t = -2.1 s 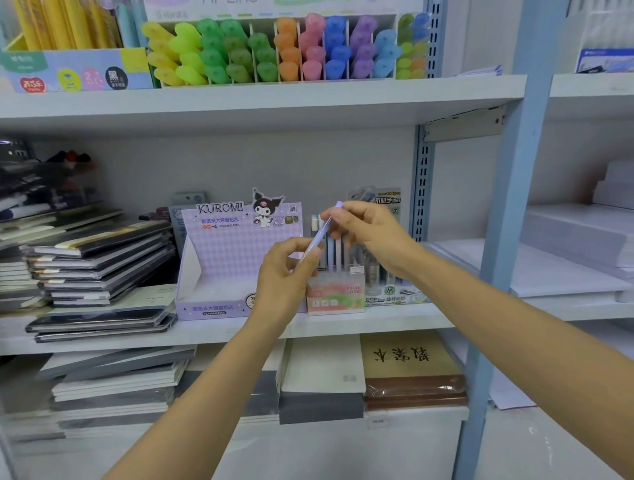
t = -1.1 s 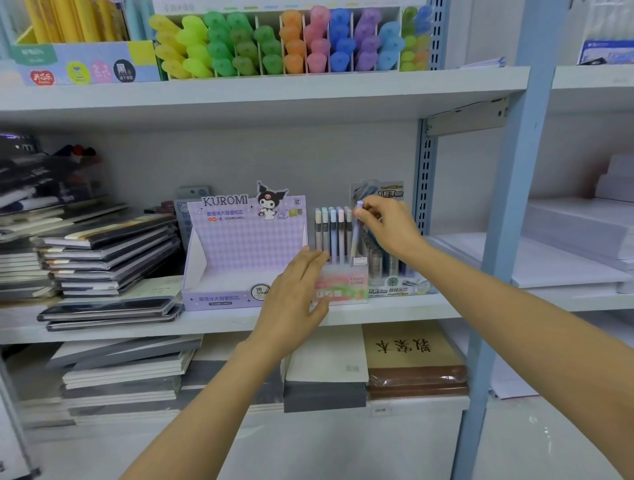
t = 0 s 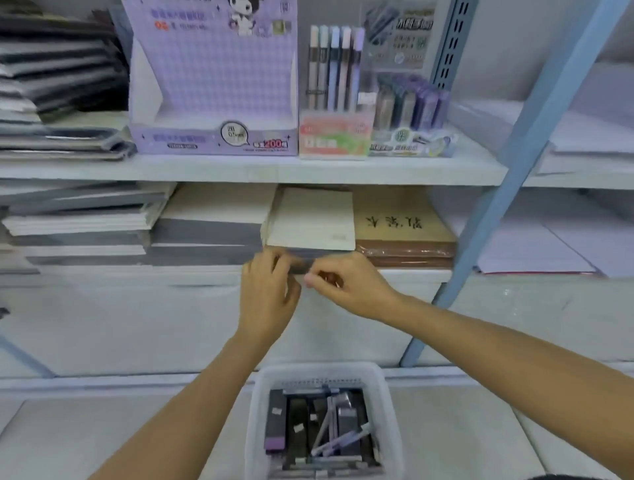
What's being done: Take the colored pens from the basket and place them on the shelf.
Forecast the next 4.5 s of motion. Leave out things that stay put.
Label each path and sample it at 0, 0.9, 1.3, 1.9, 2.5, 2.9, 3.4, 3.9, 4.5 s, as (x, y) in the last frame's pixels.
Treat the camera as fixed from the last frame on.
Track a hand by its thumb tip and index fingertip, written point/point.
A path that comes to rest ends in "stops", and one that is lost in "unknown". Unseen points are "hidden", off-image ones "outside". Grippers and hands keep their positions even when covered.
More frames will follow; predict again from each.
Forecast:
light gray pen: hidden hidden hidden hidden (295, 384) (295, 384) (290, 404) (283, 350) (325, 180)
mint green pen: hidden (311, 463) (306, 452) (311, 400) (270, 391) (290, 401) (252, 417) (248, 360) (267, 217)
purple and yellow pen: (337, 441) (320, 466) (320, 456) (322, 409) (324, 420) (301, 398) (259, 403) (255, 353) (267, 203)
blue and lilac pen: hidden hidden hidden hidden (290, 442) hidden hidden hidden (257, 269)
left hand: (290, 279)/(298, 267) (272, 437)/(269, 414) (273, 438)/(272, 416) (303, 397)/(316, 409) (274, 383)/(282, 399) (306, 404)/(304, 410) (269, 406)/(261, 421) (269, 356)/(253, 371) (289, 211)/(284, 237)
right hand: (306, 275)/(313, 284) (319, 474)/(336, 470) (320, 478)/(329, 470) (308, 422)/(315, 426) (323, 392)/(313, 401) (301, 376)/(301, 393) (290, 425)/(299, 426) (291, 359)/(290, 358) (344, 154)/(333, 145)

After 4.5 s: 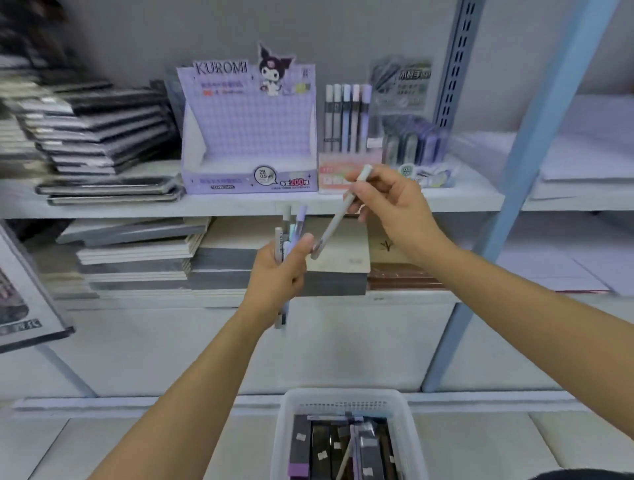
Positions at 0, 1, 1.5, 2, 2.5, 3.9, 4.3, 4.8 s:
light gray pen: (342, 212) (340, 106) (329, 113) stops
mint green pen: (293, 242) (284, 149) (286, 146) (311, 140) (361, 63) (338, 112) stops
pale pink pen: hidden hidden hidden hidden hidden (291, 124) (312, 124) (328, 102)
purple and yellow pen: (298, 233) (281, 127) (281, 126) (304, 118) (278, 99) (282, 116) (299, 116) (302, 109)
blue and lilac pen: (285, 287) (271, 197) (276, 190) (298, 193) (291, 158) (289, 176) (296, 176) (299, 173)
gray pen: (279, 277) (272, 208) (268, 175) (289, 171) (275, 164) (269, 187) (271, 188) (277, 182)
left hand: (311, 237)/(308, 259) (296, 143)/(306, 137) (298, 139)/(313, 143) (323, 126)/(338, 138) (295, 98)/(308, 126) (303, 135)/(315, 150) (314, 138)/(326, 157) (325, 128)/(335, 151)
right hand: (357, 189)/(348, 181) (346, 90)/(344, 92) (337, 95)/(336, 89) (321, 97)/(320, 106) (404, 8)/(398, 16) (336, 82)/(343, 83) (334, 57)/(324, 53) (361, 24)/(346, 40)

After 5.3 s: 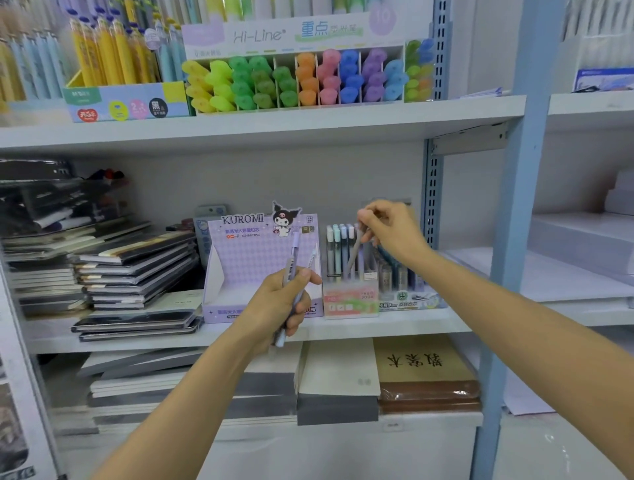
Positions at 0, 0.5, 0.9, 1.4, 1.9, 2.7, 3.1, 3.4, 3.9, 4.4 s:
purple and yellow pen: (292, 265) (292, 274) (294, 278) (311, 281) (360, 217) (359, 254) (354, 253) (359, 253) hidden hidden
blue and lilac pen: (296, 300) (295, 303) (296, 306) (310, 311) (305, 303) (309, 288) (312, 276) (317, 273) (332, 246) (322, 256)
gray pen: hidden hidden hidden hidden (287, 324) (290, 313) (289, 315) (292, 316) (281, 307) (279, 287)
left hand: (307, 268)/(319, 284) (310, 278)/(319, 292) (311, 282)/(317, 297) (330, 287)/(332, 305) (325, 276)/(330, 298) (315, 280)/(329, 280) (312, 277)/(328, 283) (317, 275)/(332, 281) (311, 258)/(316, 261) (307, 240)/(309, 245)
right hand: (362, 213)/(360, 223) (346, 226)/(348, 233) (345, 228)/(348, 226) (321, 249)/(313, 255) (393, 178)/(383, 185) (367, 218)/(364, 226) (352, 225)/(358, 223) (354, 218)/(353, 212) (371, 216)/(360, 225) (347, 255)/(335, 262)

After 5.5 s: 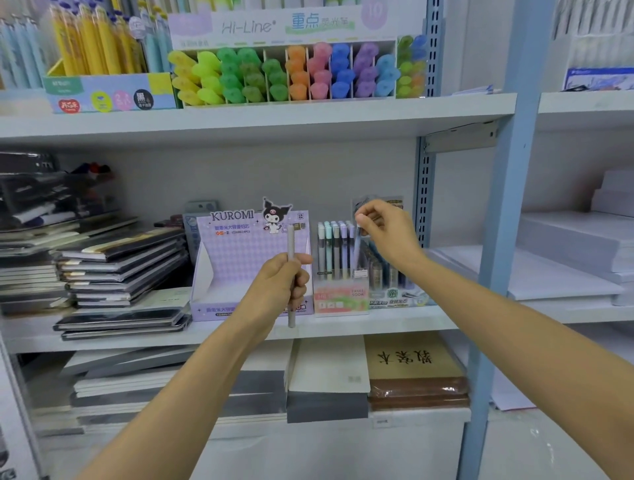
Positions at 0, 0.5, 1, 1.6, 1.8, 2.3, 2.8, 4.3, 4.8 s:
gray pen: (291, 277) (294, 272) (317, 260) (310, 254) (321, 275) (355, 240) (346, 250) hidden hidden
left hand: (295, 261)/(313, 262) (302, 261)/(309, 265) (320, 265)/(325, 270) (289, 232)/(294, 231) (316, 248)/(322, 245) (326, 309)/(322, 258) (325, 313)/(325, 260) outside outside
right hand: (361, 215)/(358, 217) (350, 226)/(354, 225) (320, 237)/(317, 242) (323, 258)/(319, 261) (318, 229)/(308, 218) (367, 205)/(363, 206) (342, 226)/(343, 221) outside outside

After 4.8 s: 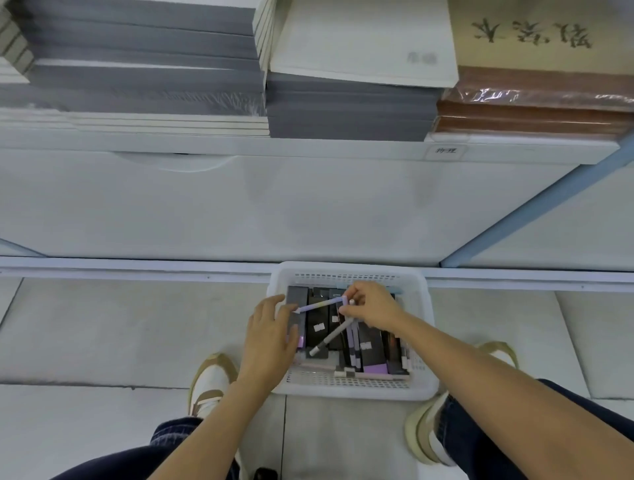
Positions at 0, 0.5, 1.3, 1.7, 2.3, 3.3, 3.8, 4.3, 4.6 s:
pale pink pen: (371, 376) (371, 376) (349, 367) (339, 363) (318, 298) hidden hidden hidden hidden
pale pink pen: hidden hidden (309, 337) (286, 335) (275, 296) hidden hidden hidden hidden
bunch of purple and gray pens: (352, 338) (304, 316) (276, 319) (276, 332) (267, 303) hidden hidden hidden hidden
left hand: (295, 325)/(296, 305) (318, 319)/(314, 333) (291, 325)/(288, 339) (294, 339)/(286, 351) (292, 303)/(288, 312) unknown
right hand: (339, 308)/(343, 303) (335, 295)/(335, 304) (320, 341)/(320, 344) (333, 339)/(325, 344) (323, 316)/(322, 314) unknown

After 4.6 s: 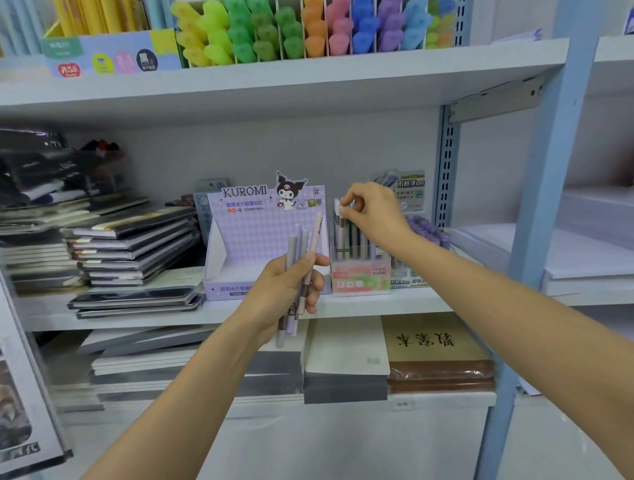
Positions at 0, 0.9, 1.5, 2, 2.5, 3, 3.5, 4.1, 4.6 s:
pale pink pen: (310, 262) (308, 241) (336, 254) (359, 224) (354, 225) stops
gray pen: hidden hidden hidden (311, 263) (309, 266) (314, 267) (336, 235) (327, 261) (361, 222)
bunch of purple and gray pens: (290, 282) (261, 269) (296, 265) (298, 282) (295, 282) (298, 282) (276, 272) (283, 264) (308, 277)
left hand: (314, 250)/(329, 265) (290, 235)/(290, 239) (321, 243)/(320, 252) (315, 251)/(333, 259) (315, 250)/(332, 253) (321, 252)/(339, 263) (309, 247)/(308, 256) (314, 243)/(318, 245) (313, 251)/(331, 258)
right hand: (342, 207)/(344, 207) (340, 260)/(340, 256) (350, 205)/(338, 205) (374, 187)/(367, 189) (354, 197)/(354, 188) (344, 198)/(339, 196) (366, 211)/(357, 216) (342, 236)/(332, 230) (385, 168)/(379, 172)

